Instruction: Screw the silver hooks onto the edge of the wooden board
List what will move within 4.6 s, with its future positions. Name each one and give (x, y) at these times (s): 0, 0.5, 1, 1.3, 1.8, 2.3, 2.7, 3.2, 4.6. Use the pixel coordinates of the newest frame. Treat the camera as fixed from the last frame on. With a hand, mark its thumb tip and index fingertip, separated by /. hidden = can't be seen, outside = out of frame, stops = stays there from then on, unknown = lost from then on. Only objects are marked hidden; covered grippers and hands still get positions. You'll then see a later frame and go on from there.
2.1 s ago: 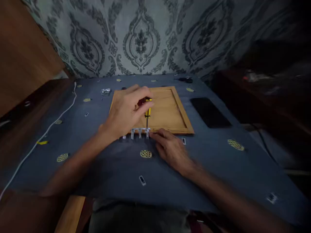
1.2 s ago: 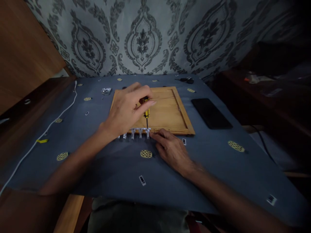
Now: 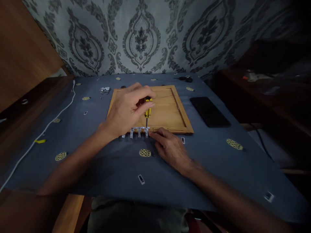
left hand: (152, 102)/(155, 101) (151, 102)/(154, 98) (151, 102)/(155, 100) (153, 102)/(153, 101) (153, 103)/(153, 101) (155, 103)/(153, 102) (149, 104)/(152, 101) (150, 104)/(153, 101) (165, 102)/(172, 107)

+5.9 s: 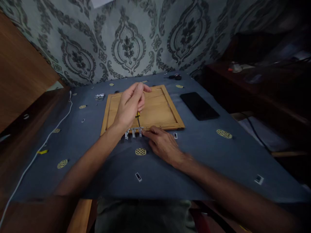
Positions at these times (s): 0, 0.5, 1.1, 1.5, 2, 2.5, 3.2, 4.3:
yellow and black screwdriver: (138, 113) (137, 116) (139, 115) (140, 120) (137, 115) (137, 116) (139, 119) (140, 116)
left hand: (146, 79)/(150, 92) (143, 72)/(152, 92) (150, 72)/(155, 93) (147, 78)/(151, 93) (147, 75)/(151, 94) (144, 70)/(152, 95) (146, 79)/(150, 95) (151, 75)/(153, 94)

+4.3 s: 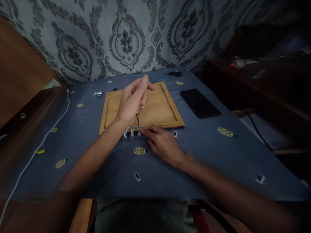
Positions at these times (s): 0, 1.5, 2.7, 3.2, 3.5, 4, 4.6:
left hand: (150, 70)/(151, 91) (147, 73)/(150, 94) (143, 69)/(148, 95) (150, 70)/(154, 98) (147, 75)/(150, 92) (135, 67)/(145, 92) (147, 64)/(156, 100)

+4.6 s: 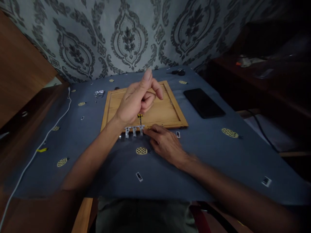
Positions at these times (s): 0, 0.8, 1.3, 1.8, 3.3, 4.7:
left hand: (152, 62)/(160, 99) (149, 67)/(155, 94) (150, 63)/(157, 99) (144, 63)/(153, 91) (150, 60)/(155, 95) (149, 64)/(154, 97)

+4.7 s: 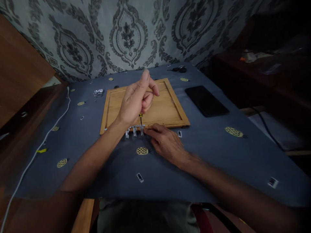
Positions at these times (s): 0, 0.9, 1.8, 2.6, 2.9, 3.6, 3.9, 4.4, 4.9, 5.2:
left hand: (149, 59)/(155, 95) (139, 51)/(151, 88) (136, 58)/(148, 91) (157, 63)/(156, 100) (164, 70)/(157, 103) (147, 53)/(147, 96) (152, 58)/(150, 97) (151, 60)/(150, 98) (152, 72)/(154, 92) (149, 73)/(150, 84)

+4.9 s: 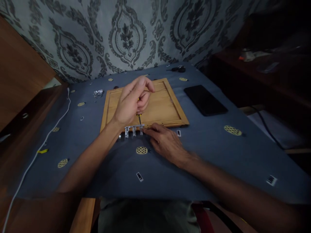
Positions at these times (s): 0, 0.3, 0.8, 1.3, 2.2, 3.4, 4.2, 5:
yellow and black screwdriver: (139, 115) (139, 114) (141, 117) (131, 105) (107, 109) (88, 136) stops
left hand: (150, 72)/(152, 92) (147, 73)/(148, 84) (161, 66)/(157, 89) (123, 50)/(136, 75) (97, 59)/(110, 85) (89, 111)/(92, 110) (100, 95)/(98, 92) (130, 111)/(128, 109)

